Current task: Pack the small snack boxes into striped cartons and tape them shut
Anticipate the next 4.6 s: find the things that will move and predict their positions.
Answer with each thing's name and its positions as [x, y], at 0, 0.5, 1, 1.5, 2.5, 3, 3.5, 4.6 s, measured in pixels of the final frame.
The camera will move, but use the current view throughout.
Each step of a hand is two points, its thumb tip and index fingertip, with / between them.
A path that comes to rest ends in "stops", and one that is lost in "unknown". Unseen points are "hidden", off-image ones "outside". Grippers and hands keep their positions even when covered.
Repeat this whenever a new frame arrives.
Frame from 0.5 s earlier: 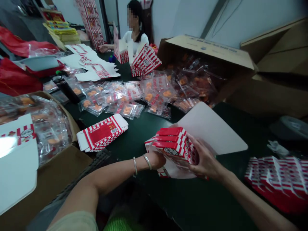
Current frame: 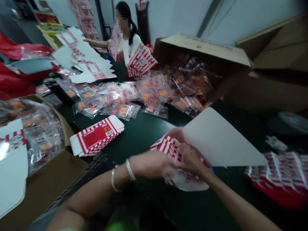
red-and-white striped carton with lid: [189, 160] [181, 167] [184, 172] [185, 163] [167, 167] stops
bunch of small red-and-white snack boxes: [168, 151] [174, 166] [172, 170] [173, 163] [147, 169] hidden hidden hidden
left hand: [163, 163]/[163, 160] [153, 160]/[151, 154] [156, 167]/[152, 158] [172, 183]/[176, 169] [143, 162]/[145, 158] [189, 175]/[188, 169] unknown
right hand: [174, 162]/[175, 139] [174, 152]/[174, 158] [174, 153]/[170, 160] [184, 159]/[181, 164] [169, 163]/[169, 165] unknown

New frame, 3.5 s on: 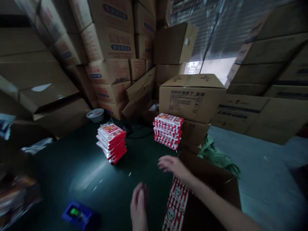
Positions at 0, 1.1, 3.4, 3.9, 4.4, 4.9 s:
bunch of small red-and-white snack boxes: [169, 123] [175, 127] [140, 204] [139, 191] [140, 189] [147, 182]
right hand: [153, 169]/[150, 168] [173, 123]/[175, 126] [138, 190]/[140, 180] [137, 196]/[136, 169] [134, 199]/[138, 169] [141, 174]/[142, 153]

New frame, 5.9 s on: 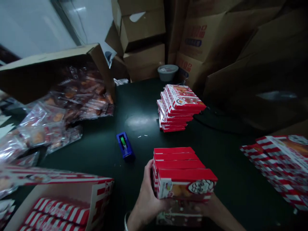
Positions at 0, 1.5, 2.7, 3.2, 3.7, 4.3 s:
red-and-white striped carton with lid: [60, 205] [69, 199] hidden [105, 183] [109, 187] [108, 179]
bunch of small red-and-white snack boxes: [57, 216] outside hidden [86, 209] [85, 213] [78, 211]
bunch of small red-and-white snack boxes: [182, 176] outside outside [19, 184] [32, 183] [41, 182]
left hand: [173, 197]/[155, 157] outside unknown

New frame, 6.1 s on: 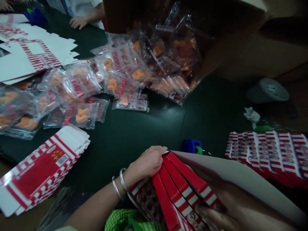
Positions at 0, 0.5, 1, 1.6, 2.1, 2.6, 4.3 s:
red-and-white striped carton with lid: [178, 196] [174, 188] [185, 196] [184, 197] [176, 191] [179, 191] [165, 185]
bunch of small red-and-white snack boxes: [185, 196] [184, 187] [203, 197] [183, 198] [187, 183] [188, 181] [164, 166]
left hand: [160, 155]/[170, 150] [164, 154]/[170, 151] [188, 173]/[203, 170] [178, 190]/[195, 174] [191, 188]/[208, 182] [209, 197]/[212, 178] [131, 176]/[130, 167]
right hand: [197, 202]/[184, 171] [184, 172]/[178, 151] [187, 193]/[188, 171] [226, 225]/[206, 197] [207, 221]/[205, 206] [205, 207]/[215, 191] [207, 182]/[196, 174]

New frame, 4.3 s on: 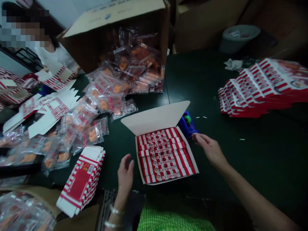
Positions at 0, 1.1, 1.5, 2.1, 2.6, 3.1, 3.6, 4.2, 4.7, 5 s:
red-and-white striped carton with lid: [165, 154] [160, 153] [162, 151] [162, 159] [159, 157] [160, 159] [160, 162] [161, 162] [162, 159] [160, 158]
left hand: [134, 156]/[134, 152] [137, 152]/[136, 143] [138, 143]/[134, 134] [142, 160]/[146, 153] [158, 182]/[159, 169] [157, 178]/[159, 171] [156, 176]/[158, 174] [156, 177]/[157, 178] [163, 181]/[162, 176] [161, 176]/[161, 173]
right hand: [191, 135]/[186, 136] [170, 145]/[170, 132] [172, 136]/[175, 116] [177, 159]/[170, 151] [176, 178]/[169, 160] [181, 172]/[172, 164] [188, 177]/[179, 167] [189, 182]/[187, 171] [190, 177]/[186, 160] [187, 172]/[177, 164]

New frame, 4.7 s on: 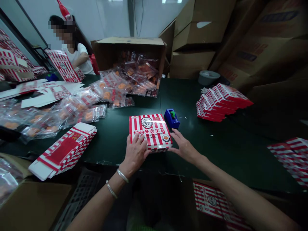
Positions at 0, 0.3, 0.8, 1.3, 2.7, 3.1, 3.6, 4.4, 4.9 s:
left hand: [148, 149]/[148, 143] [147, 145]/[147, 143] [152, 144]/[152, 143] [153, 140]/[152, 139] [152, 143]/[151, 143] [136, 147]/[138, 140] [137, 146]/[137, 142] [135, 146]/[139, 141] [137, 146]/[139, 145]
right hand: [170, 147]/[168, 133] [168, 145]/[161, 135] [167, 147]/[159, 137] [168, 135]/[165, 126] [162, 143]/[161, 142] [163, 144]/[161, 143] [163, 143]/[162, 143] [164, 147]/[159, 138] [164, 146]/[159, 142]

